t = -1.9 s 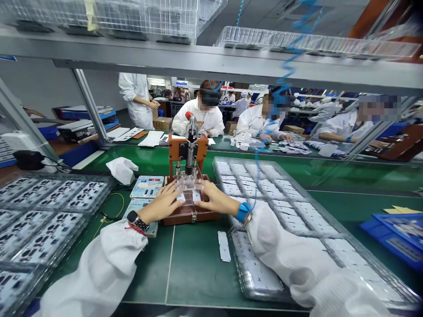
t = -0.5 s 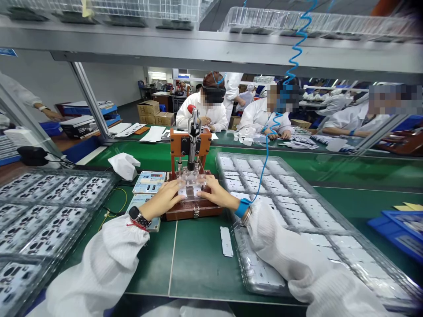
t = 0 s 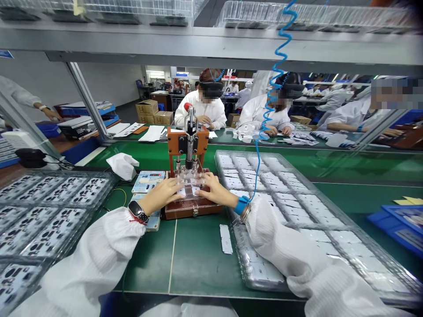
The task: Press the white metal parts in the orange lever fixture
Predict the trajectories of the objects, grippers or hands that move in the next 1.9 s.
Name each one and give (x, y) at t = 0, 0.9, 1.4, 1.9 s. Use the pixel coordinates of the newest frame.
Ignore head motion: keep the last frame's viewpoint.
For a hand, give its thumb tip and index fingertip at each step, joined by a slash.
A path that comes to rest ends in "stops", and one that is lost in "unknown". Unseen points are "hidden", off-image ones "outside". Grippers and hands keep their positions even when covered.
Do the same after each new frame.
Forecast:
red lever handle of orange press: (188, 107) (188, 107) (193, 87) (194, 150)
left hand: (185, 195)/(186, 187) (182, 192)/(186, 183) (158, 201)/(161, 183) (153, 217)/(159, 193)
right hand: (194, 193)/(191, 186) (209, 155)/(205, 152) (182, 87)/(183, 74) (203, 170)/(183, 162)

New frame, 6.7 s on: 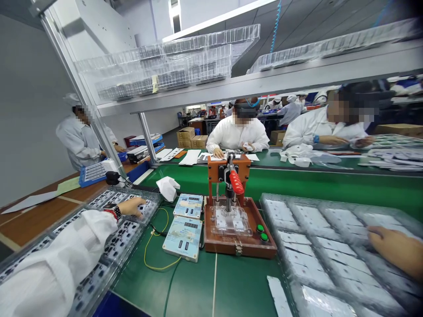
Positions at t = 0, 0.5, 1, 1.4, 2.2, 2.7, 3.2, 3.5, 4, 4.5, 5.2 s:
red lever handle of orange press: (236, 182) (236, 182) (236, 182) (236, 182) (233, 132) (227, 139) stops
white metal plate: (143, 208) (219, 261) (248, 285) (255, 303) (255, 303) (254, 304) (258, 303) (262, 302) (267, 302) (267, 299) (230, 284)
white metal plate: hidden hidden hidden outside outside outside outside outside outside (267, 316) (267, 316)
white metal plate: hidden hidden hidden (260, 285) (261, 287) (263, 296) (266, 298) (267, 297) hidden hidden (260, 286)
left hand: (146, 214)/(142, 207) (227, 246)/(228, 232) (260, 278)/(251, 256) (263, 288)/(253, 256) outside/(263, 283) (256, 314)/(273, 293) (258, 314)/(273, 297) (262, 309)/(277, 308) (263, 302)/(282, 313) (263, 293)/(281, 287) (238, 277)/(240, 268)

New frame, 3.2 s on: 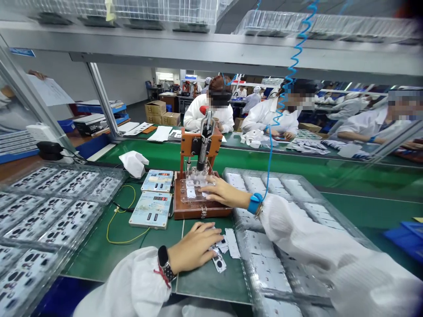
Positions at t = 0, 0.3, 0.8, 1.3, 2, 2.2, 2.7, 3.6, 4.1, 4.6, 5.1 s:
white metal plate: (217, 249) (221, 248) (228, 248) (230, 245) (202, 242) (197, 242) (191, 241) (192, 190) (193, 189) (193, 191) (192, 193)
white metal plate: (219, 261) (221, 260) (224, 258) (222, 256) (222, 256) (222, 256) (222, 256) (216, 196) (211, 194) (206, 192) (205, 192)
left hand: (216, 256)/(228, 242) (219, 252)/(229, 249) (220, 247)/(232, 251) (221, 241)/(234, 234) (204, 235)/(205, 227) (201, 230)/(203, 225) (196, 230)/(194, 222) (191, 185)/(193, 180) (194, 196)/(195, 183) stops

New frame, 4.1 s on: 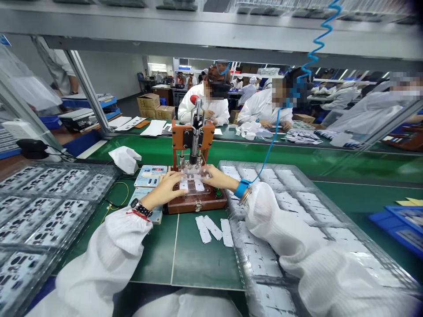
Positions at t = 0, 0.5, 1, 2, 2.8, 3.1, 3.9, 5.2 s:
red lever handle of orange press: (194, 100) (194, 100) (194, 100) (192, 144) (192, 145) (193, 144) (193, 146) (194, 142)
left hand: (187, 190)/(188, 177) (186, 189)/(190, 181) (185, 188)/(190, 178) (155, 211)/(163, 188) (146, 214)/(154, 183) (146, 214)/(154, 191) (50, 240)/(81, 204) (50, 234)/(64, 218)

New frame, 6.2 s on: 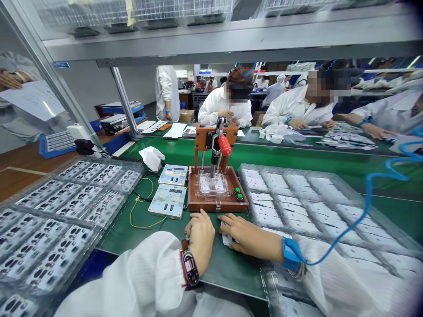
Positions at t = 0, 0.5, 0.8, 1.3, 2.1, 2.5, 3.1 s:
red lever handle of orange press: (225, 145) (225, 145) (225, 145) (225, 145) (233, 113) (218, 102) (218, 102)
white metal plate: (189, 232) (202, 237) (196, 233) (200, 230) (200, 240) (208, 238) (204, 238)
white metal plate: hidden hidden (200, 236) (204, 235) (207, 245) (212, 243) (209, 237)
white metal plate with black cutouts: hidden hidden (199, 245) (208, 241) (212, 249) (214, 246) (216, 237)
left hand: (203, 227)/(206, 212) (199, 228)/(201, 216) (194, 243)/(201, 229) (197, 235)/(199, 218) (207, 246)/(205, 218) (222, 258)/(220, 235) (200, 249)/(203, 226)
right hand: (234, 244)/(222, 236) (233, 241)/(219, 231) (211, 249)/(207, 237) (226, 181)/(226, 168) (234, 97)/(226, 97) (243, 140)/(238, 140) (211, 190)/(209, 182)

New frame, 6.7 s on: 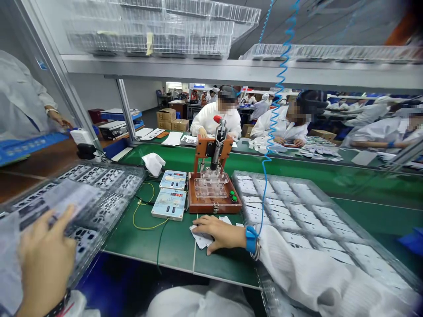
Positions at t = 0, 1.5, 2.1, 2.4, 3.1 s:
white metal plate: (198, 234) (199, 234) (205, 189) stops
white metal plate: (201, 236) (218, 190) stops
white metal plate with black cutouts: (204, 240) (213, 232) stops
printed instruction sheet: (43, 225) (86, 214) stops
left hand: (69, 226)/(80, 208) (196, 247)/(202, 224) (207, 195)/(210, 181) (205, 193)/(208, 182) (206, 194)/(211, 187)
right hand: (206, 256)/(191, 232) (218, 194)/(214, 186) (216, 194)/(212, 184) (216, 192)/(213, 185) (214, 191)/(212, 186)

